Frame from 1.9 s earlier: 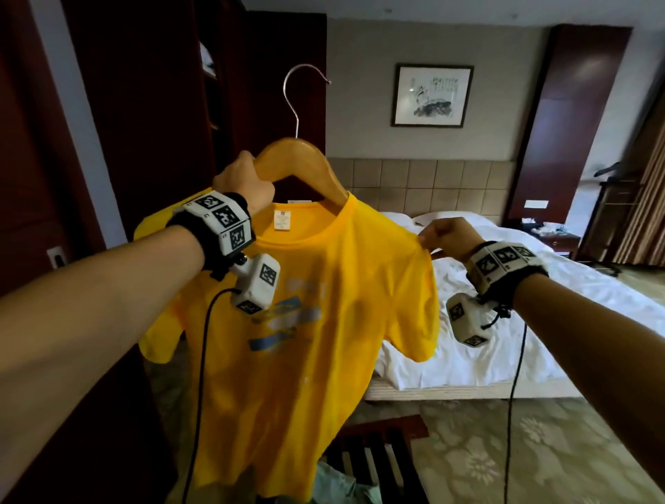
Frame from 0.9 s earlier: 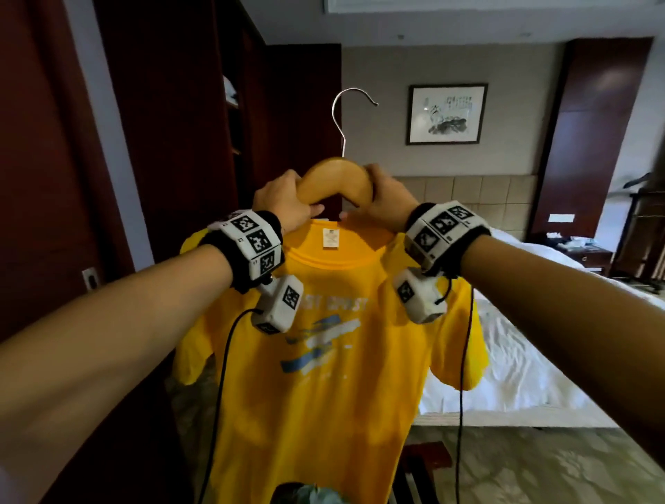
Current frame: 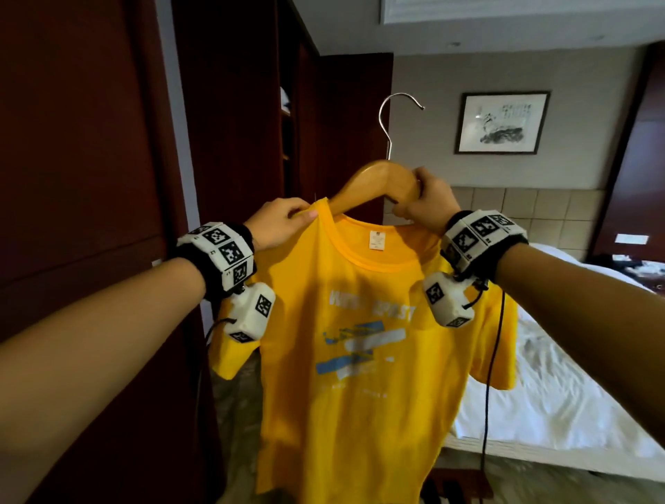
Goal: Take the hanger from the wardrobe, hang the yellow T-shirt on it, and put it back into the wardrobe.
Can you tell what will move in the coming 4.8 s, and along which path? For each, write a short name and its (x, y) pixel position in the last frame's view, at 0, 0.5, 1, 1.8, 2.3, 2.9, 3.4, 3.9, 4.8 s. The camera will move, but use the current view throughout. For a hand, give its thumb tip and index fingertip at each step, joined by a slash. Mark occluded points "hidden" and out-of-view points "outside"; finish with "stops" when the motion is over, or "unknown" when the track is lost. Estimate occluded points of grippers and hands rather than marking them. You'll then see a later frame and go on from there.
yellow T-shirt: (362, 353) (349, 351) (326, 362) (299, 401) (196, 460) outside hidden hidden hidden
wooden hanger: (382, 179) (382, 185) (372, 191) (317, 218) (223, 268) outside outside hidden hidden
left hand: (316, 212)/(316, 213) (236, 272)/(237, 217) (203, 277)/(209, 251) (252, 278)/(250, 260) (154, 338)/(133, 335) outside unknown
right hand: (393, 210)/(403, 180) (389, 214)/(402, 187) (382, 223)/(393, 195) (327, 250)/(333, 219) (230, 299)/(258, 266) outside unknown

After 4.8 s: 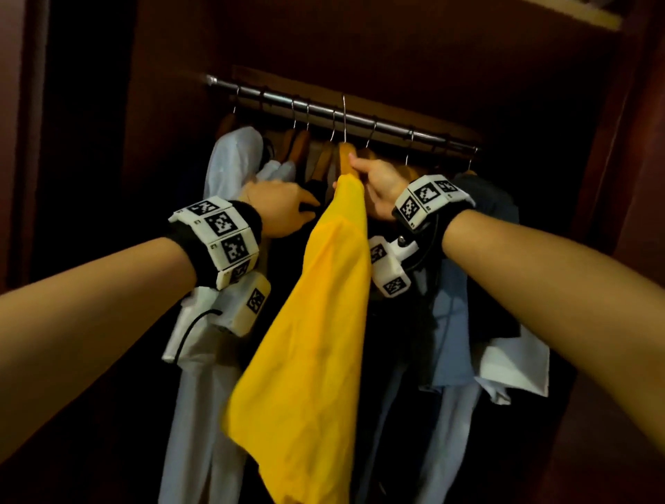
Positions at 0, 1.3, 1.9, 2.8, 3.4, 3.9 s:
yellow T-shirt: (312, 353) (304, 334) (310, 343) (291, 353) (274, 351) (276, 345)
wooden hanger: (347, 159) (337, 171) stops
wooden hanger with metal clips: (368, 156) (368, 156) (372, 176) (371, 179) (353, 175) (368, 168)
left hand: (313, 211)/(321, 202) (351, 192)/(339, 175) (350, 219)/(344, 193) (343, 224)/(330, 205) (324, 220)/(320, 215) (317, 217)/(320, 210)
right hand: (348, 159)/(341, 173) (364, 186)/(383, 178) (372, 209)/(374, 206) (379, 213)/(379, 209) (362, 212)/(369, 205) (375, 206)/(386, 187)

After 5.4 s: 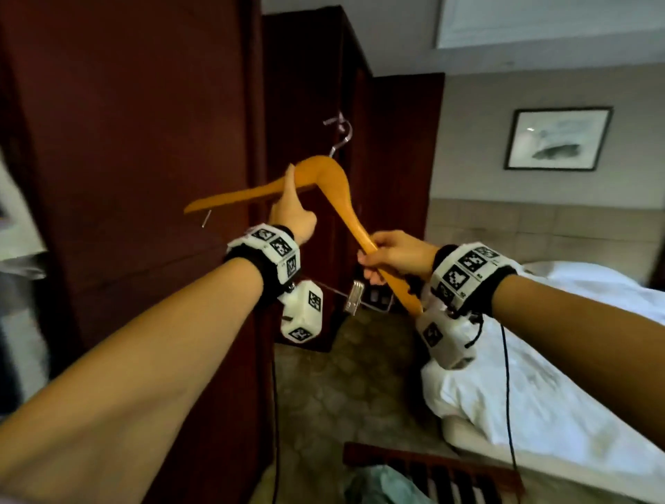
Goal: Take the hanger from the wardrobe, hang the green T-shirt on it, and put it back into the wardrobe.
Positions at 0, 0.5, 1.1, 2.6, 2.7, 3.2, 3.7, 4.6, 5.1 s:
wooden hanger with metal clips: (324, 175) (466, 294) (503, 437) outside stops
green T-shirt: (384, 486) (384, 486) (384, 486) (384, 486) (384, 486) (451, 503) (453, 498) (453, 489) (445, 502)
left hand: (302, 215)/(288, 163) (435, 308)/(438, 284) (406, 436)/(406, 429) outside outside outside outside outside outside
right hand: (357, 260)/(360, 260) (459, 315)/(471, 321) (493, 458)/(500, 460) outside stops

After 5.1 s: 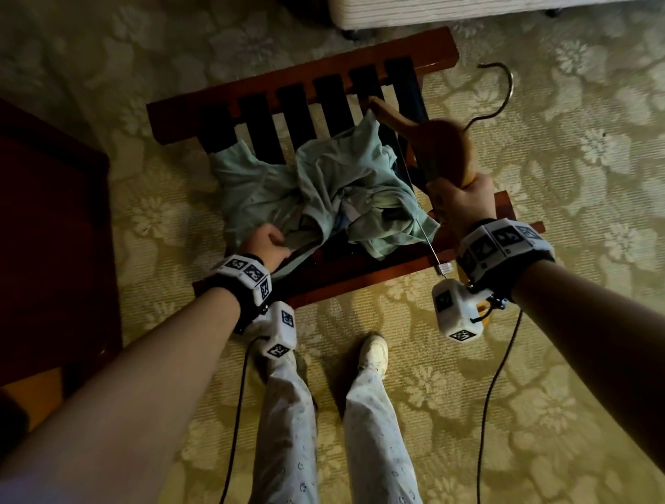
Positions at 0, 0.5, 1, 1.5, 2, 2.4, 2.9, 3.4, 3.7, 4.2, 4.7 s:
wooden hanger with metal clips: (447, 150) (445, 149) (440, 150) (439, 150) outside hidden hidden hidden hidden hidden hidden
green T-shirt: (322, 197) (319, 200) (315, 202) (315, 199) (323, 154) hidden hidden hidden hidden hidden hidden
left hand: (289, 253)/(283, 242) (265, 251)/(264, 256) (255, 256)/(208, 248) (225, 240)/(220, 249) (181, 16)/(198, 28) unknown
right hand: (429, 182)/(440, 192) (429, 182)/(439, 193) (426, 183)/(436, 194) (421, 183)/(433, 192) outside unknown

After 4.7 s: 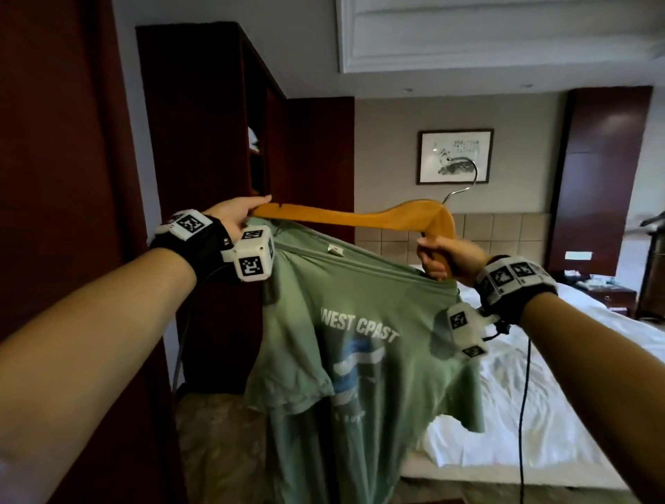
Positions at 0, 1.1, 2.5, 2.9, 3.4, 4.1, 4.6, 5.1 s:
wooden hanger with metal clips: (424, 217) (392, 247) (420, 234) (430, 228) (402, 232) (365, 231) (341, 231) (340, 227)
green T-shirt: (353, 358) (392, 405) (386, 398) (377, 384) (393, 397) (359, 403) (348, 391) (357, 374)
left hand: (275, 199)/(278, 220) (321, 256)/(315, 266) (278, 290)/(284, 277) (258, 270)/(267, 269) (345, 260)/(339, 246) (358, 255)/(346, 242) (336, 254)/(326, 239) (339, 251)/(327, 238)
right hand: (414, 245)/(424, 261) (386, 268)/(403, 278) (415, 214)/(423, 238) (428, 208)/(433, 232) (399, 210)/(407, 232) (450, 255)/(442, 273) (454, 284)/(452, 285) (474, 275)/(467, 278)

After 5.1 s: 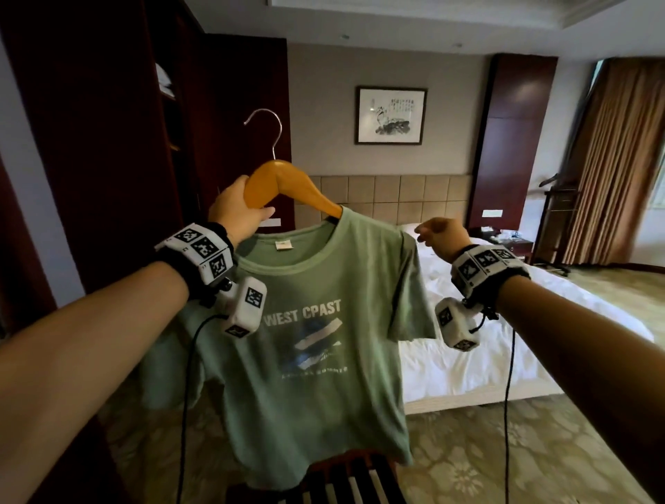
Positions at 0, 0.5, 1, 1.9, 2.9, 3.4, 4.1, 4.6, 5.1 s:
wooden hanger with metal clips: (276, 180) (271, 174) (278, 169) (298, 179) (327, 176) (338, 168) (293, 187) (250, 220) (122, 246)
green T-shirt: (303, 343) (288, 351) (301, 355) (302, 364) (331, 361) (318, 356) (286, 381) (242, 419) (162, 494)
left hand: (277, 207)/(262, 193) (268, 203)/(255, 185) (277, 198)/(263, 178) (292, 205)/(279, 186) (246, 223)/(254, 218) (195, 282)/(208, 230) (200, 229)/(201, 220) (208, 264)/(208, 250) (62, 307)/(73, 290)
right hand: (420, 230)/(413, 233) (420, 251)/(410, 246) (408, 217)/(405, 212) (356, 198)/(358, 195) (336, 205)/(344, 182) (346, 200)/(354, 180) (303, 219)/(309, 187) (251, 253)/(268, 227) (114, 297)/(140, 256)

